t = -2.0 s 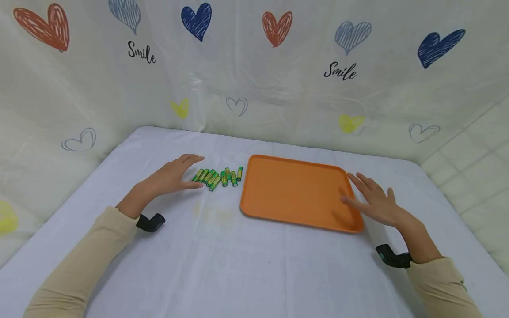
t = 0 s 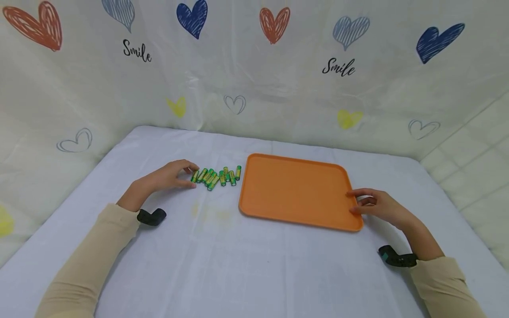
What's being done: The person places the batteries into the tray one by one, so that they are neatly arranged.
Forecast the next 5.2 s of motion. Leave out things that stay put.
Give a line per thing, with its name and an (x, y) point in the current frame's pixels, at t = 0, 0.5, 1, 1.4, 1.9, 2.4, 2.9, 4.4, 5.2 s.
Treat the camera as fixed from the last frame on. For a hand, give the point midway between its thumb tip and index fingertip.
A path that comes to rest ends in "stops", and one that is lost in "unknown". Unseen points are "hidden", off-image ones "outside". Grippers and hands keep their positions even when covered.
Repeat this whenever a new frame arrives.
green and yellow battery: (195, 176) (194, 174) (195, 173) (201, 170) (211, 169) (220, 168) (229, 167) (260, 167) (277, 169)
left hand: (202, 178) (202, 176) (203, 176) (208, 173) (219, 174) (228, 172) (236, 171) (268, 171) (284, 173)

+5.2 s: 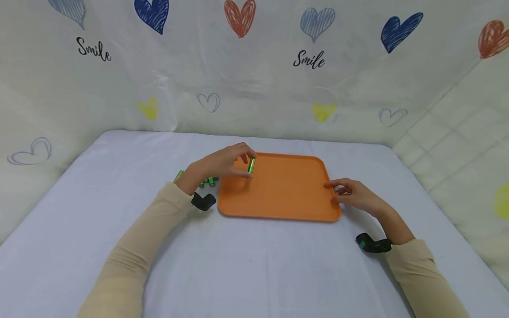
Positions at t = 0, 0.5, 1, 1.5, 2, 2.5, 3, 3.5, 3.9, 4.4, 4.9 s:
green and yellow battery: (251, 166) (265, 167) (275, 165) (285, 163) (294, 167) (303, 167) (309, 168) (313, 169) (318, 171) (321, 174) (323, 174)
left hand: (260, 169) (273, 170) (283, 168) (294, 167) (303, 171) (313, 171) (318, 171) (324, 172) (328, 175) (332, 177) (334, 178)

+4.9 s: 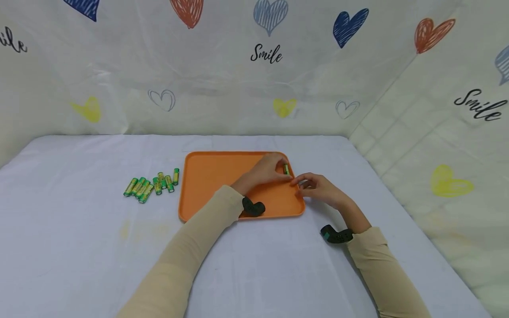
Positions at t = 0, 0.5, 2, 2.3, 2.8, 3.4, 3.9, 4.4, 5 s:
left hand: (297, 173) (296, 173) (291, 166) (290, 166) (284, 159) (271, 158) (256, 156) (238, 159) (204, 166)

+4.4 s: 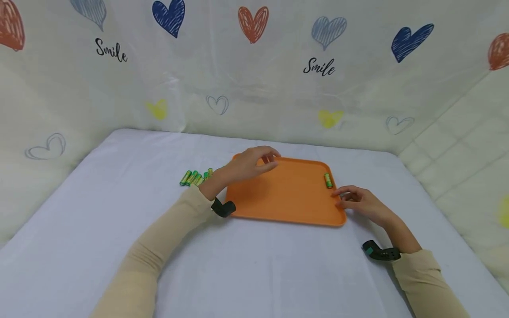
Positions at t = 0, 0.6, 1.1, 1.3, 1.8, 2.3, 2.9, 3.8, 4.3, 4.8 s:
green and yellow battery: (185, 178) (185, 178) (185, 178) (185, 178) (185, 178) (185, 178) (186, 176) (190, 167) (203, 161) (220, 155)
left hand: (286, 163) (254, 166) (224, 170) (214, 172) (199, 176) (195, 178) (195, 178) (198, 169) (212, 162) (228, 158)

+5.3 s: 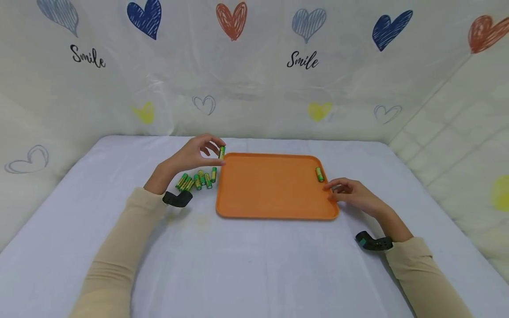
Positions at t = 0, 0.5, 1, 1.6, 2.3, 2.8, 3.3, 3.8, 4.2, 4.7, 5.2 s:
green and yellow battery: (222, 153) (240, 151) (257, 151) (275, 154) (294, 161) (302, 163) (311, 166) (311, 168) (315, 170) (317, 173) (316, 174)
left hand: (231, 155) (249, 154) (265, 153) (284, 157) (303, 163) (312, 165) (321, 167) (323, 170) (327, 172) stops

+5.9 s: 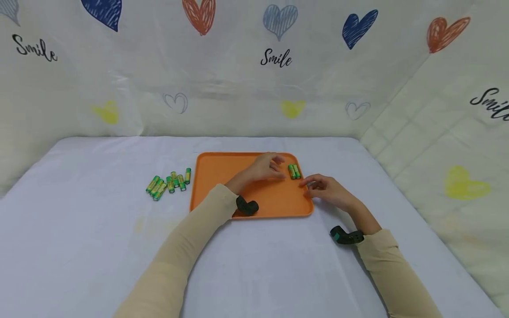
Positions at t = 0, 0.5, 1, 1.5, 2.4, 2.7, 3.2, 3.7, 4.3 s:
left hand: (293, 169) (283, 168) (270, 161) (254, 162) (204, 163) (187, 166) (166, 173) (155, 181) (155, 186)

